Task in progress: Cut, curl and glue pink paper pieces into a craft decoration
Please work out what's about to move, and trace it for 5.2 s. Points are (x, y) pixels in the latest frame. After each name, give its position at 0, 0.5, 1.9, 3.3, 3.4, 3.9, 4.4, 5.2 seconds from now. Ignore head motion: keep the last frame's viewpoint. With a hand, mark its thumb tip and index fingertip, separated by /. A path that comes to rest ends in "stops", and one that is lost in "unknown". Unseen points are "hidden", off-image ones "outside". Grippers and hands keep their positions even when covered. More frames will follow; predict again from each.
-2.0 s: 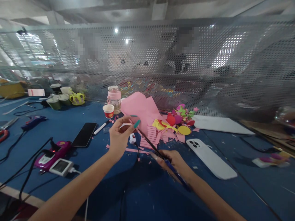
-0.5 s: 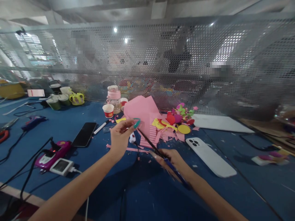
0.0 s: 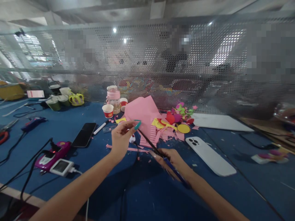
pink paper sheet: (137, 112) (141, 121) (145, 124) (147, 125) stops
left hand: (138, 127)/(136, 122) (132, 122)/(131, 116) (138, 126)/(136, 122) (139, 132)/(135, 120) (139, 132)/(136, 121) (140, 132)/(137, 121) (141, 133)/(138, 123) (142, 134)/(139, 124)

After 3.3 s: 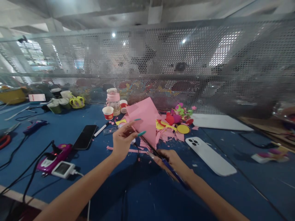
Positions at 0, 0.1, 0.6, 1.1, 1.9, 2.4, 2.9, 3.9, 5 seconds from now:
left hand: (139, 133)/(135, 122) (139, 133)/(136, 122) (140, 133)/(137, 123) (141, 134)/(138, 124) stops

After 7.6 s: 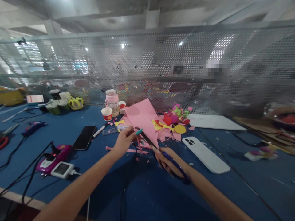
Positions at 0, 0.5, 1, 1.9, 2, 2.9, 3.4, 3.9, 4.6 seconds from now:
blue-handled scissors: (162, 153) (161, 153) (161, 154) (160, 156) (160, 156) (178, 144) (180, 139) (161, 148) (160, 149)
pink paper sheet: (148, 128) (150, 130) (150, 129) (155, 130) (155, 130) (157, 134) stops
narrow pink paper strip: (138, 141) (140, 145) (139, 145) (142, 149) (142, 149) (138, 139) (133, 130) stops
left hand: (141, 131)/(141, 128) (144, 135)/(146, 131) (142, 133)/(141, 127) (146, 137)/(147, 133) (146, 137)/(148, 132) (139, 130)/(136, 130) (132, 126)/(127, 128) (130, 127)/(125, 129) (130, 127)/(128, 126)
right hand: (150, 150)/(159, 160) (150, 152)/(158, 160) (151, 151)/(159, 164) (149, 150)/(159, 165) (149, 150)/(159, 164) (168, 131)/(174, 150) (180, 126)/(179, 145) (158, 150)/(163, 151) (157, 151)/(162, 151)

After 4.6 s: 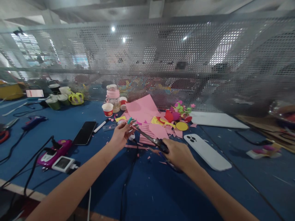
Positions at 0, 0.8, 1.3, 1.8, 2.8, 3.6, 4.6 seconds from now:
narrow pink paper strip: (134, 126) (134, 126) (135, 126) (135, 127) (135, 128) (136, 129) (138, 131)
left hand: (130, 123)/(128, 122) (131, 124)/(128, 124) (130, 124)/(128, 124) (131, 125)/(129, 125) (132, 126)/(130, 126) (133, 127)/(131, 127) (135, 128)/(134, 127)

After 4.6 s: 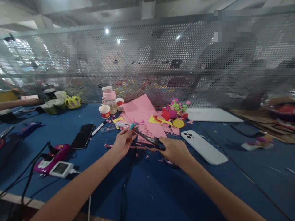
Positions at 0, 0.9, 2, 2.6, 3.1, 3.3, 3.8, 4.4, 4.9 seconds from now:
blue-handled scissors: (157, 143) (164, 140) (171, 143) stops
narrow pink paper strip: (135, 132) (138, 138) (150, 155) (148, 155) (147, 155) (146, 151) (145, 143) (133, 138) (118, 128)
left hand: (132, 129)/(131, 128) (135, 127)/(132, 128) (154, 143)/(152, 142) (151, 141)/(146, 141) (151, 141)/(149, 142) (148, 138)/(145, 139) (143, 134)/(139, 136) (135, 130)/(132, 131) (114, 119)/(112, 118)
right hand: (153, 146)/(160, 144) (163, 141)/(170, 140) (156, 135)/(157, 147) (151, 138)/(152, 149) (152, 137)/(154, 150) (154, 136)/(153, 149) (155, 137)/(160, 144) (131, 145)/(135, 151) (127, 131)/(132, 133)

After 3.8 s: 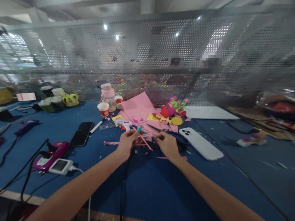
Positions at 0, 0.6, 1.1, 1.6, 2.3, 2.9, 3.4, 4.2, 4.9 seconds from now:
narrow pink paper strip: (144, 140) (132, 135) (117, 125) (116, 118) (132, 141) (134, 141) stops
white hot glue gun: (124, 125) (124, 125) (124, 125) (129, 126) (162, 124) (163, 132) (159, 135) stops
left hand: (142, 131)/(138, 133) (134, 127)/(131, 128) (113, 116)/(111, 115) (116, 114)/(113, 109) (137, 147)/(134, 132) (139, 148)/(135, 128) (140, 151)/(138, 129) stops
right hand: (154, 134)/(158, 141) (130, 142)/(134, 147) (126, 128)/(131, 130) (124, 120)/(125, 117) (155, 134)/(162, 133) (158, 141)/(166, 143) (156, 143)/(165, 145) (158, 143)/(164, 144) (160, 143)/(163, 142)

